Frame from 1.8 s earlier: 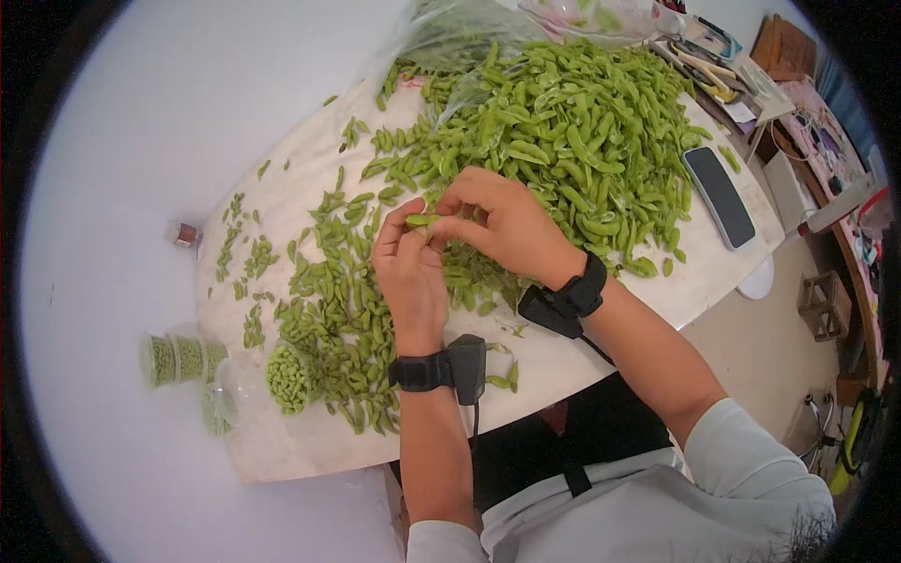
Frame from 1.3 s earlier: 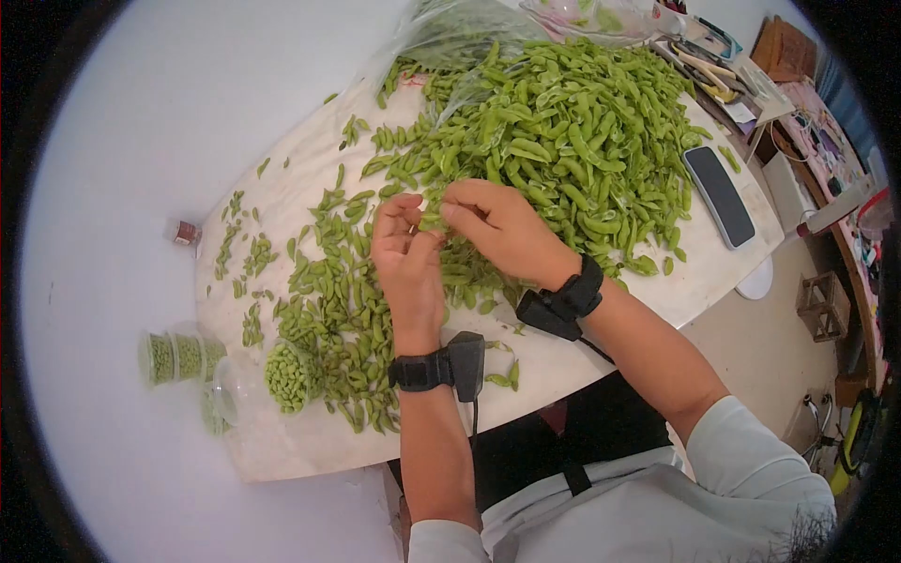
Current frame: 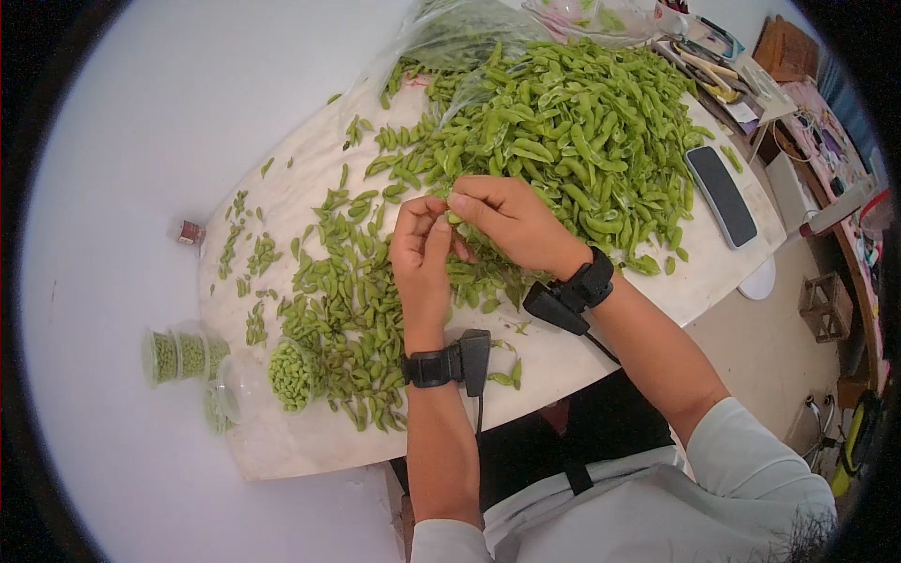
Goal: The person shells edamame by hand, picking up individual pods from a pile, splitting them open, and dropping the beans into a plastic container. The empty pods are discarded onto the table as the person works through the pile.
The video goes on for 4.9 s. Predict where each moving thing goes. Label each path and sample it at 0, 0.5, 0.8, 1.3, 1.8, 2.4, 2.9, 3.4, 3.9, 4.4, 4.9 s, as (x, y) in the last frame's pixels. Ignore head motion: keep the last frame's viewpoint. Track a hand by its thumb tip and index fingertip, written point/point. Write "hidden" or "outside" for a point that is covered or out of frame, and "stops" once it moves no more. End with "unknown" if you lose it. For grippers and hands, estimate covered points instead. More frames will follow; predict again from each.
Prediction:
left hand: (441, 217)/(444, 207) (439, 217)/(443, 210) (429, 223)/(435, 213) (437, 220)/(443, 218) (455, 212)/(447, 211) (240, 309)/(264, 326) (287, 357)/(280, 344) (387, 333)/(378, 307) (367, 330)/(358, 318) (390, 366)/(382, 354) (369, 348)/(365, 340)
right hand: (456, 203)/(467, 216) (457, 204)/(468, 221) (448, 211)/(463, 226) (459, 193)/(474, 206) (456, 190)/(483, 211) (495, 149)/(461, 148) (457, 212)/(443, 213) (453, 201)/(454, 211) (452, 217)/(451, 216) (450, 220)/(447, 222) (439, 238)/(446, 247)

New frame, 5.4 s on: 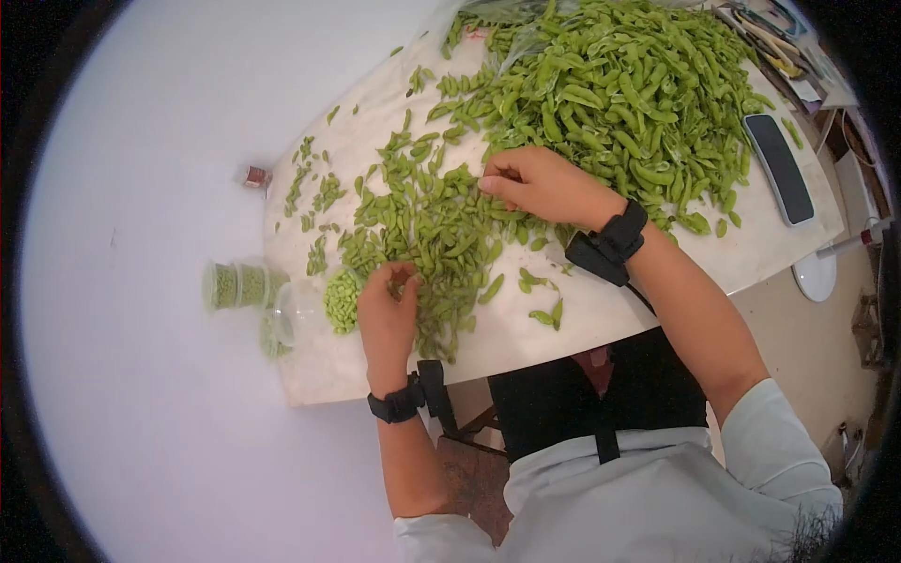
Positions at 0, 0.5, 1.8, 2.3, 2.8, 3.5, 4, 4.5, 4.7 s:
green edamame pod: hidden hidden hidden hidden (524, 100) (497, 146) stops
left hand: (413, 279)/(408, 270) (382, 221)/(379, 216) (452, 188)/(459, 189) (519, 136)/(511, 141) (478, 83)/(480, 78) (490, 150)/(492, 133) (487, 156)/(491, 136) (489, 162)/(492, 146) (487, 158)/(496, 143)
right hand: (486, 188)/(498, 192) (491, 177)/(498, 182) (474, 188)/(490, 217) (523, 113)/(519, 150) (534, 94)/(539, 141) (503, 124)/(520, 166) (501, 131)/(516, 172) stops

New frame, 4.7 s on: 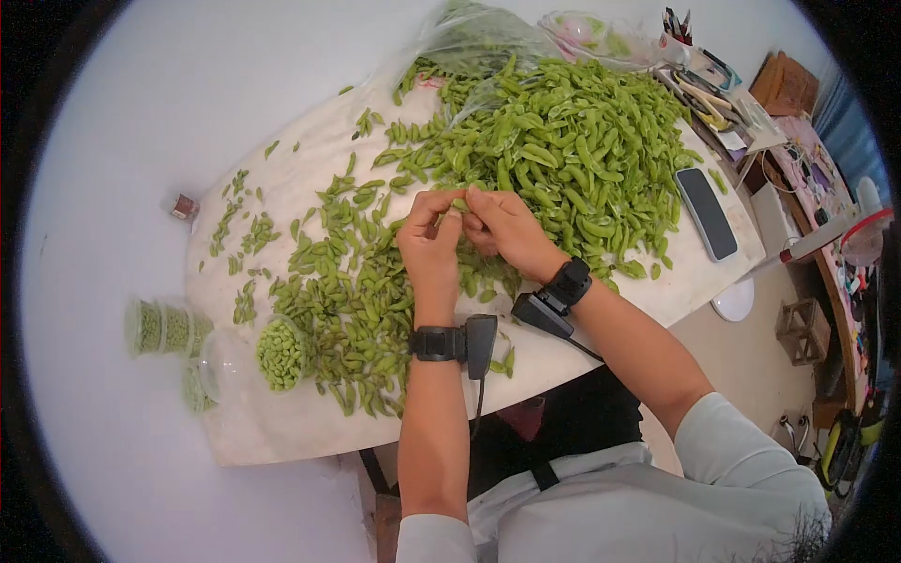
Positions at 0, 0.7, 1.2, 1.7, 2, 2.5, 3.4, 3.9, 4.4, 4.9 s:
green edamame pod: (459, 204) (459, 207) (478, 199) (478, 177) (471, 188) (475, 185) (442, 208) hidden hidden hidden
left hand: (450, 210)/(460, 195) (451, 211)/(454, 208) (470, 211)/(465, 201) (316, 296)/(308, 288) (262, 341)/(256, 333) (480, 196)/(468, 194) (421, 212)/(419, 209) (252, 354)/(243, 342) (350, 340)/(360, 321) (378, 292)/(379, 277)
right hand: (471, 185)/(478, 231) (467, 196)/(477, 234) (484, 179)/(494, 218) (478, 183)/(490, 219) (471, 190)/(483, 228) (478, 185)/(470, 210) (457, 204)/(472, 240) (484, 188)/(459, 185) (483, 204)/(461, 209) (475, 193)/(462, 206)

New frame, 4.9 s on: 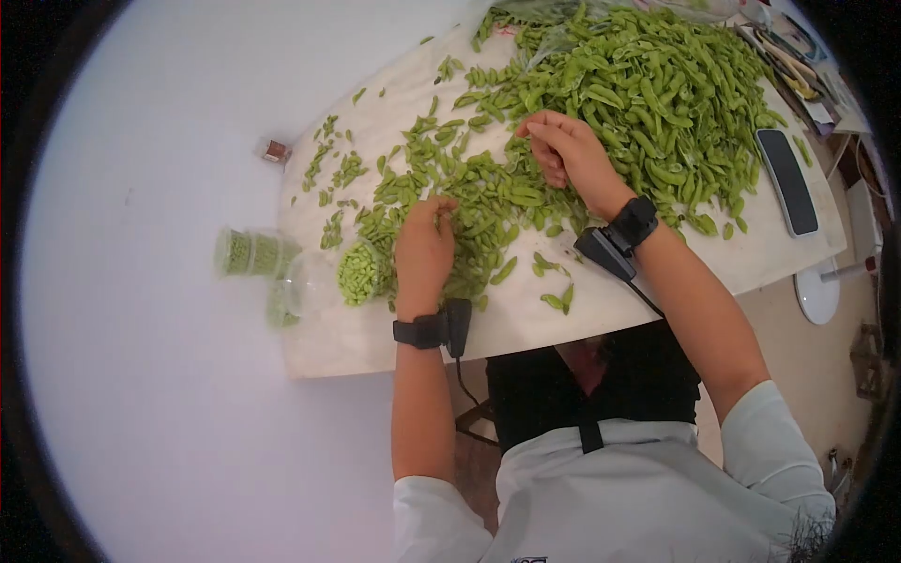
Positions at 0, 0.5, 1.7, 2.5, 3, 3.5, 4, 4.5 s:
green edamame pod: hidden hidden hidden hidden hidden hidden (521, 153) (502, 157)
left hand: (448, 219)/(449, 206) (441, 240)/(434, 226) (431, 241)/(420, 230) (405, 212)/(400, 196) (409, 185)/(406, 172) (518, 167)/(515, 156) (531, 164)/(522, 164) (507, 166)/(501, 157)
right hand: (533, 127)/(522, 140) (525, 133)/(517, 143) (525, 135)/(514, 146) (519, 143)/(515, 152) (515, 146)/(513, 152) (519, 145)/(528, 149) (523, 135)/(532, 153) (513, 149)/(527, 155)

